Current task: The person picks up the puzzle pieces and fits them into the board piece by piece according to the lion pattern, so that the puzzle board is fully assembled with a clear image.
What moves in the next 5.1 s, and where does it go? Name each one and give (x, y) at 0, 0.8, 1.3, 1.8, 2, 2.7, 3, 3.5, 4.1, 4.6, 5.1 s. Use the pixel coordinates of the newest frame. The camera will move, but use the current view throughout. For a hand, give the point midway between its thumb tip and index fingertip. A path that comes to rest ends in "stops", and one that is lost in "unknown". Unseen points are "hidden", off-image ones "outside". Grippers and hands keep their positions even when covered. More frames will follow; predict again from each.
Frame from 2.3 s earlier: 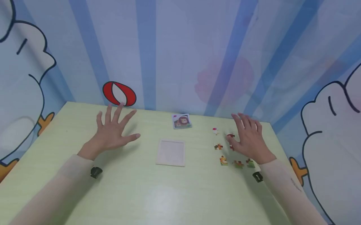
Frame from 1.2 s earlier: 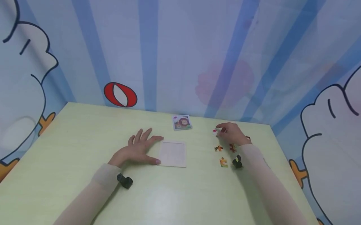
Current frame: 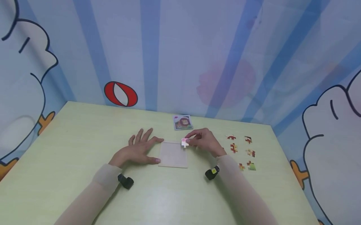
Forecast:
white puzzle piece with pink mark: (185, 142) (169, 147) stops
white puzzle piece with red mane top: (231, 137) (231, 137) (231, 137) (231, 137) (231, 137) (230, 136) (229, 136) (229, 137) (210, 135) (190, 140) (175, 146)
right hand: (185, 138) (170, 141) (169, 141) (169, 138) (174, 134) (212, 131) (223, 131) (226, 134) (209, 132) (191, 136) (179, 141)

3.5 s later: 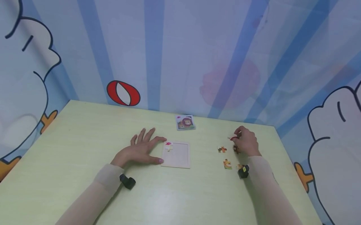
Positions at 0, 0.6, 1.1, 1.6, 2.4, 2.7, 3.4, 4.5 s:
white puzzle piece with red mane top: (232, 137) (213, 136) (193, 141) (178, 146) stops
right hand: (229, 134) (212, 132) (194, 136) (181, 141) (177, 142) (176, 142) (175, 142) (228, 131)

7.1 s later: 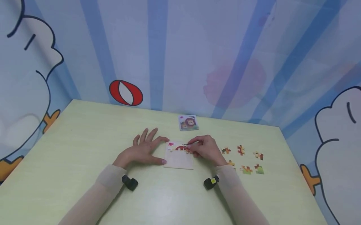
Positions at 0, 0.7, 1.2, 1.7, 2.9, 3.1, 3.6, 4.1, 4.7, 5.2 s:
green and orange puzzle piece: (226, 151) (226, 151) (226, 151) (226, 151) (226, 151) (226, 151) (226, 151) (226, 150) (219, 148) (200, 148)
right hand: (186, 143) (187, 142) (185, 142) (185, 144) (190, 138) (199, 138) (219, 142) (222, 147) (217, 144) (199, 143)

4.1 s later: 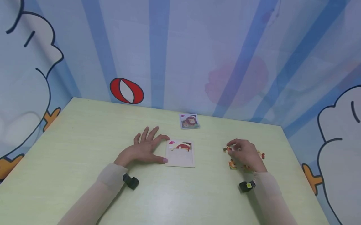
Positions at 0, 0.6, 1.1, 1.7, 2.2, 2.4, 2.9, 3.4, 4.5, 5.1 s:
green and orange puzzle piece: (227, 149) (220, 147) (201, 147) (181, 150) (173, 152) stops
right hand: (223, 146) (218, 143) (200, 142) (183, 146) (175, 147) (175, 147) (175, 147) (184, 143) (238, 143) (237, 144)

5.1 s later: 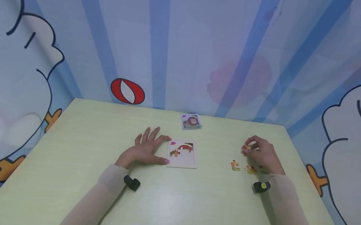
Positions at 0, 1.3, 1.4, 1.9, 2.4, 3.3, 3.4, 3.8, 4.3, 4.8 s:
red and yellow lion mane puzzle piece: (246, 149) (192, 151) (190, 151) (182, 153) stops
right hand: (239, 145) (192, 143) (189, 144) (181, 147) (181, 145) (196, 139) (200, 139) (216, 140) (236, 142) (260, 146)

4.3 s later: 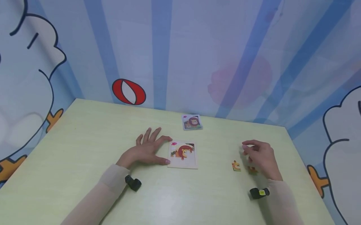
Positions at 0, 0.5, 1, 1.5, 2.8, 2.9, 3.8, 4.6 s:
yellow and red lion face puzzle piece: (264, 156) (264, 156) (263, 155) (257, 151) (212, 151) (208, 151) (190, 153) (189, 153)
right hand: (237, 142) (261, 147) (261, 152) (253, 149) (212, 147) (209, 147) (192, 148) (191, 149)

